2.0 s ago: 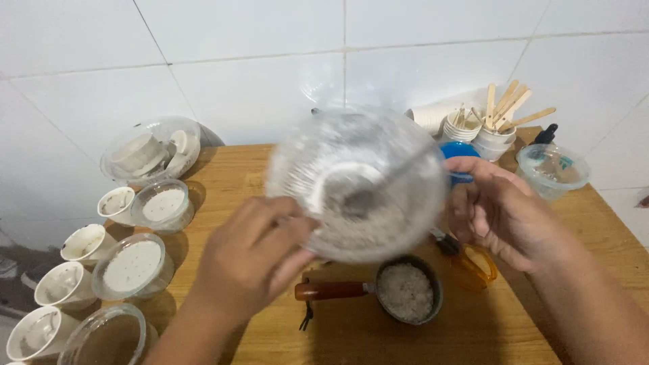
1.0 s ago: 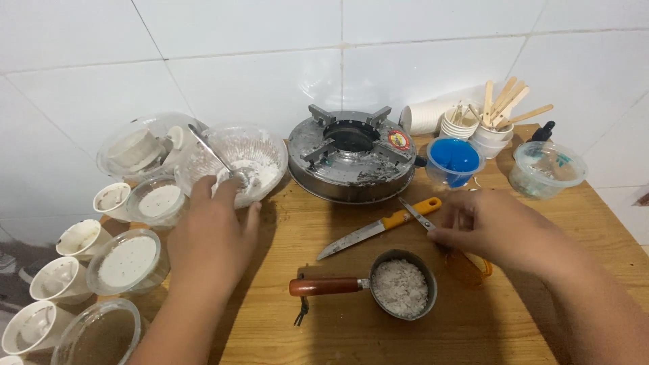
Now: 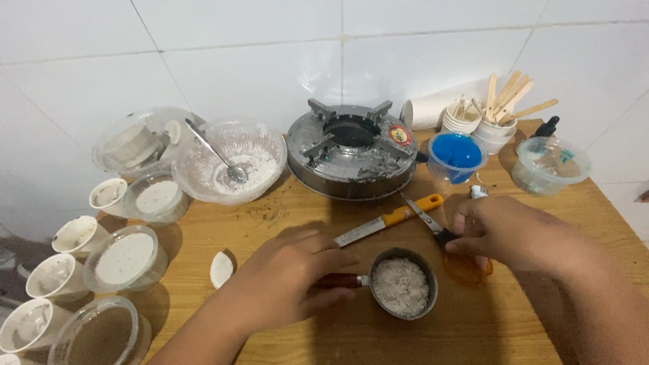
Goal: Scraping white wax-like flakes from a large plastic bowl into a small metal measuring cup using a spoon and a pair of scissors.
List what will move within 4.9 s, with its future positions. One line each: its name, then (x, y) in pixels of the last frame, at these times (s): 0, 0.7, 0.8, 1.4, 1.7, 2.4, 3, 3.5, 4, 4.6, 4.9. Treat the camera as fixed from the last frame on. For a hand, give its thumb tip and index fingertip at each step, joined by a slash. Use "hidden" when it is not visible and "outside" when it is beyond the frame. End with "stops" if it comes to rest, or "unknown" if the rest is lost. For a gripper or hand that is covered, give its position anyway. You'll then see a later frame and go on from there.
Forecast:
orange-handled scissors: (444, 236) (448, 234) (447, 235) (442, 233) (438, 232) (437, 235) (448, 237) (474, 191) (457, 177) (514, 212) (516, 187)
left hand: (355, 293)/(349, 272) (357, 295)/(346, 281) (362, 296)/(346, 284) (354, 295)/(350, 283) (358, 291)/(341, 283) (358, 287)/(335, 284) (354, 290)/(340, 283) (350, 289)/(331, 283) (345, 291)/(322, 289) (356, 294)/(347, 283) (361, 287)/(362, 269)
right hand: (451, 249)/(470, 244) (450, 249)/(467, 247) (450, 250)/(469, 247) (448, 248)/(468, 245) (449, 250)/(468, 247) (455, 268)/(463, 244) (471, 258)/(471, 246) (525, 219)/(529, 222) (531, 177)/(535, 189) (548, 129)/(553, 143) (547, 128)/(545, 128)

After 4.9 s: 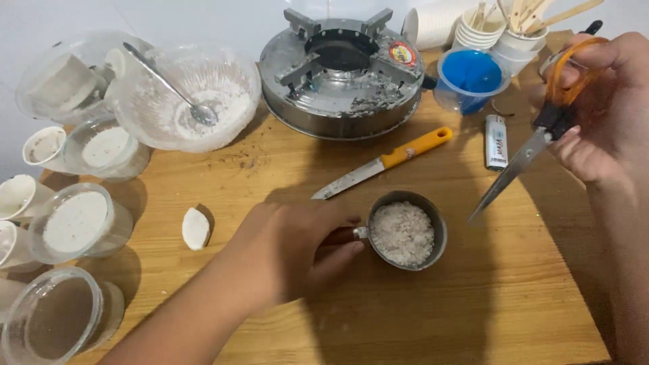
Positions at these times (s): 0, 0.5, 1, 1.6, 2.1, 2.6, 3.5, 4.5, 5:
orange-handled scissors: (550, 124) (526, 111) (503, 152) (415, 224) (432, 221) (412, 228) (419, 225) (432, 220) (427, 215)
small metal measuring cup with wooden handle: (407, 231) (406, 237) (407, 240) (396, 243) stops
left hand: (355, 248)/(355, 228) (353, 254)/(345, 242) (360, 252)/(340, 250) (348, 253)/(339, 248) (349, 253)/(336, 251) (348, 250)/(334, 251) (348, 252)/(344, 248) (348, 251)/(342, 250) (347, 252)/(347, 245)
right hand: (583, 52)/(578, 52) (592, 48)/(591, 62) (604, 81)/(539, 25) (463, 249)/(414, 123) (459, 219)/(430, 152) (478, 275)/(411, 108) (459, 234)/(431, 145) (461, 191)/(450, 145) (464, 217)/(445, 150)

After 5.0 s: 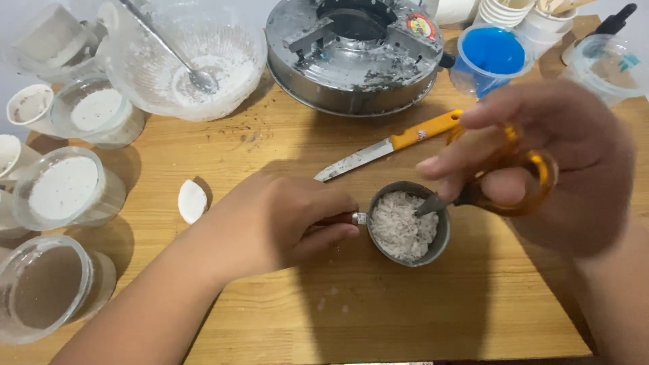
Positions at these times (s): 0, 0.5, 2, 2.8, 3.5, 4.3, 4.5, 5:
orange-handled scissors: (451, 196) (462, 196) (464, 199) (454, 188) (412, 179) (414, 193) (426, 183) (420, 192)
small metal measuring cup with wooden handle: (408, 223) (409, 223) (410, 225) (406, 225) (384, 218) stops
left hand: (352, 230)/(353, 222) (357, 232)/(348, 227) (355, 229)/(349, 222) (357, 227)/(328, 227) (367, 279)/(353, 186) (378, 265)/(369, 192) (380, 263)/(365, 173) (376, 264)/(365, 193)
right hand: (497, 199)/(479, 119) (507, 193)/(473, 126) (503, 190)/(461, 125) (515, 170)/(487, 87) (426, 180)/(451, 60) (426, 194)/(422, 141) (504, 184)/(438, 103) (457, 160)/(431, 171)

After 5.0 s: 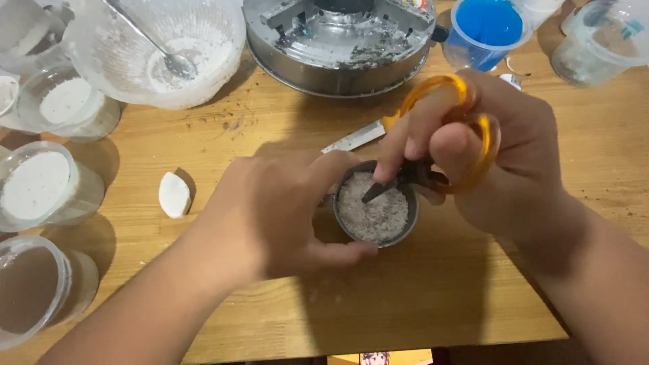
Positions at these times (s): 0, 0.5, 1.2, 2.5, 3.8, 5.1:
orange-handled scissors: (408, 173) (404, 183) (385, 202) (399, 194) (401, 192) (402, 202)
left hand: (367, 252)/(354, 178) (369, 252)/(359, 173) (370, 250)/(340, 189) (371, 253)/(356, 177) (371, 250)/(367, 169) (373, 252)/(359, 174)
right hand: (446, 135)/(420, 150) (450, 153)/(421, 156) (444, 212)/(363, 154) (448, 175)/(406, 172) (442, 197)/(396, 157) (456, 222)/(400, 158)

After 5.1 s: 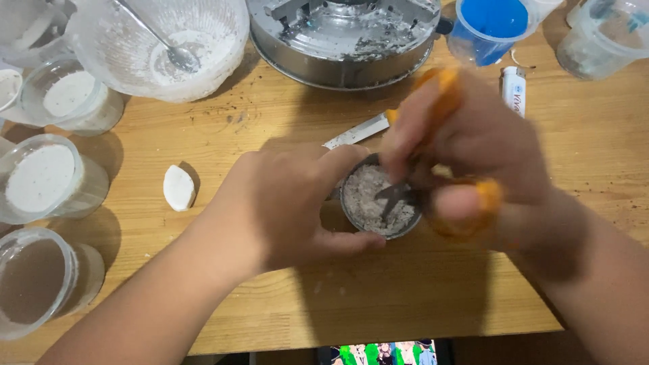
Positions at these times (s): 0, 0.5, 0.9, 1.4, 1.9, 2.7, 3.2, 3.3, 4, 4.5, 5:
orange-handled scissors: (410, 191) (421, 189) (437, 180) (439, 173) (435, 180) (423, 166) (418, 178) (419, 180) (420, 173) (417, 182) (409, 185)
right hand: (465, 207)/(406, 148) (456, 211)/(428, 133) (562, 230)/(454, 99) (583, 213)/(460, 89) (553, 242)/(448, 90) (488, 140)/(442, 106) (479, 179)/(431, 127) (477, 186)/(430, 133) (442, 147)/(429, 144) (461, 186)/(431, 133) (415, 167)/(428, 143)

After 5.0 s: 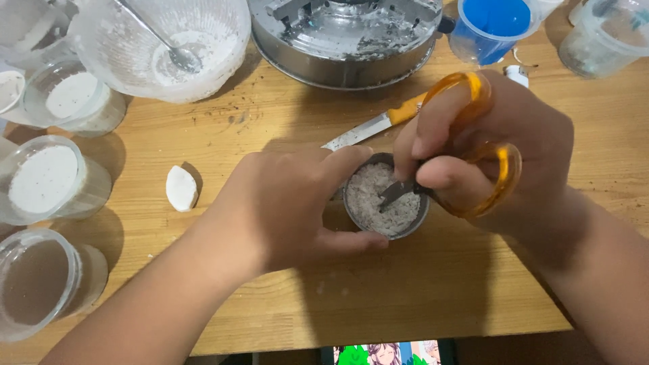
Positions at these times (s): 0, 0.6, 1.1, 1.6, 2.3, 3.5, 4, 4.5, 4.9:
orange-handled scissors: (414, 185) (415, 187) (426, 182) (417, 184) (417, 192) (432, 163) (420, 166) (403, 184) (407, 183)
right hand: (421, 167)/(433, 143) (431, 161)/(423, 170) (485, 170)/(441, 134) (434, 169)/(429, 145) (434, 192)/(436, 155) (458, 89)/(458, 101) (426, 92)/(427, 126) (406, 130)/(418, 148) (414, 139)/(410, 159)

